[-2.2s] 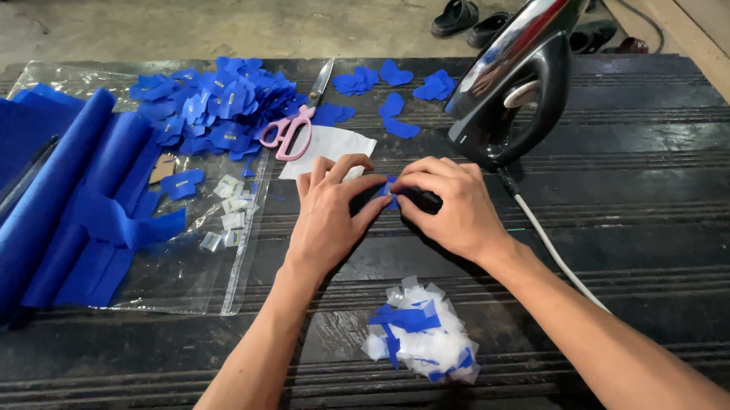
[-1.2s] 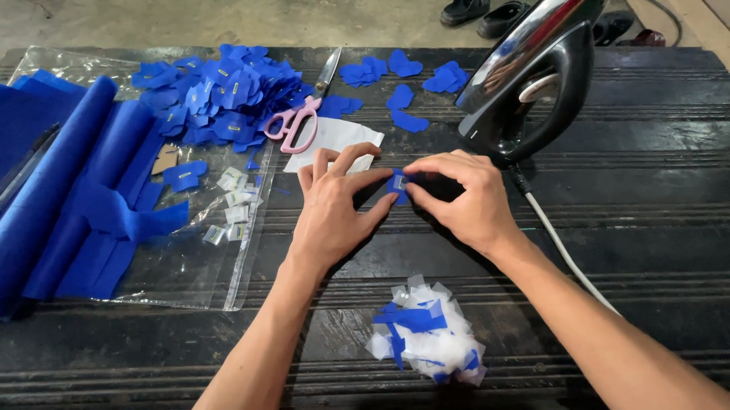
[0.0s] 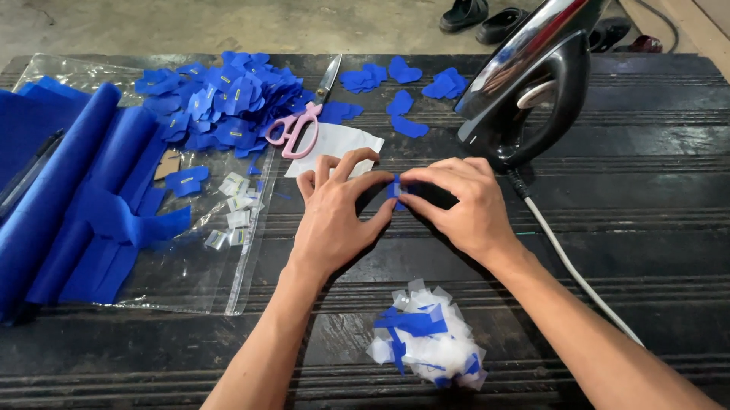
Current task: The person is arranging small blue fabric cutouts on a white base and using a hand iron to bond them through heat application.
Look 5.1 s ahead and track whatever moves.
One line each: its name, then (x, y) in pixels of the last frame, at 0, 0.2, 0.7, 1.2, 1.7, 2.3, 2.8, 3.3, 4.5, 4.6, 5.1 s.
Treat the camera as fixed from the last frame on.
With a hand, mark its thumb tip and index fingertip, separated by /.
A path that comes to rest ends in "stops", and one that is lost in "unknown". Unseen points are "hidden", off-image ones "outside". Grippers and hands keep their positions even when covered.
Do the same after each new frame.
white square cloth: (339, 142) (339, 142) (339, 142) (339, 142) (339, 142) (339, 142) (344, 155) (385, 171) (397, 193) stops
left hand: (390, 206)/(392, 184) (391, 206)/(392, 184) (390, 205)/(391, 183) (391, 204)/(392, 183) (391, 204)/(392, 183) (393, 202)/(388, 179) (357, 185)/(348, 164) (391, 198)/(397, 185) (365, 187)/(369, 184) stops
right hand: (403, 195)/(402, 176) (403, 194)/(402, 177) (401, 195)/(403, 173) (402, 194)/(403, 172) (403, 196)/(404, 171) (404, 198)/(407, 170) (408, 186)/(409, 168) (423, 168)/(406, 157) (416, 202)/(424, 180) (420, 202)/(424, 179) (533, 142)/(572, 138)

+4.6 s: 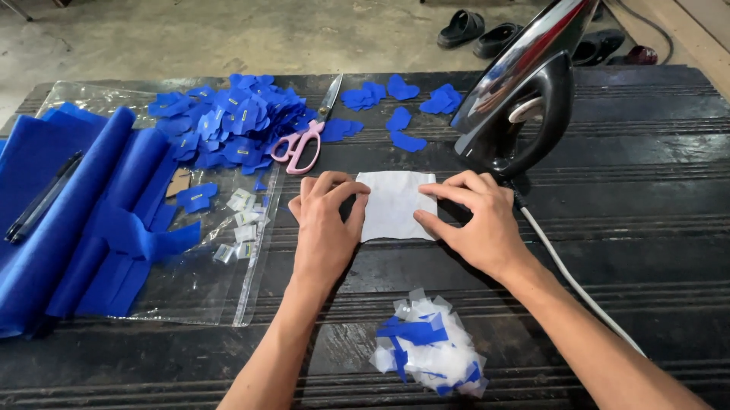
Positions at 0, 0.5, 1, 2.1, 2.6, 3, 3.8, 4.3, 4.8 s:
black and chrome clothes iron: (518, 97) (518, 97) (508, 86) (493, 228) (497, 225) (500, 229) (502, 233) (498, 223) (519, 81)
right hand: (419, 214)/(422, 191) (524, 155)/(560, 151) (532, 101)/(538, 107) (464, 205)/(499, 206) (459, 202)/(506, 199) (461, 204)/(508, 202) (468, 210)/(510, 202) (464, 197)/(498, 191) (555, 57)/(581, 82)

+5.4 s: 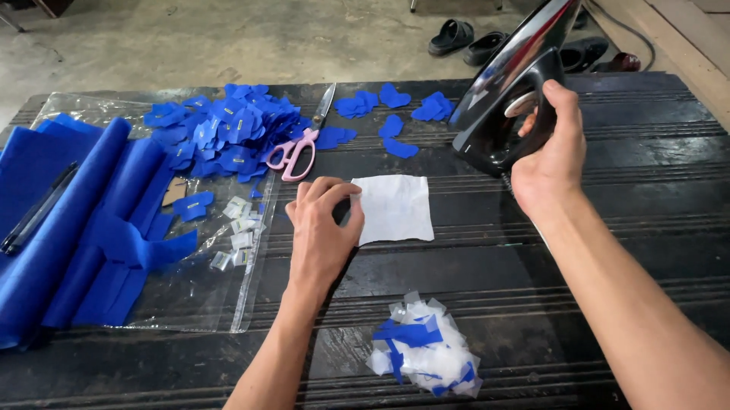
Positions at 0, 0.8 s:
left hand: (358, 206)/(362, 197) (390, 218)/(385, 221)
right hand: (551, 83)/(552, 108) (465, 179)/(472, 189)

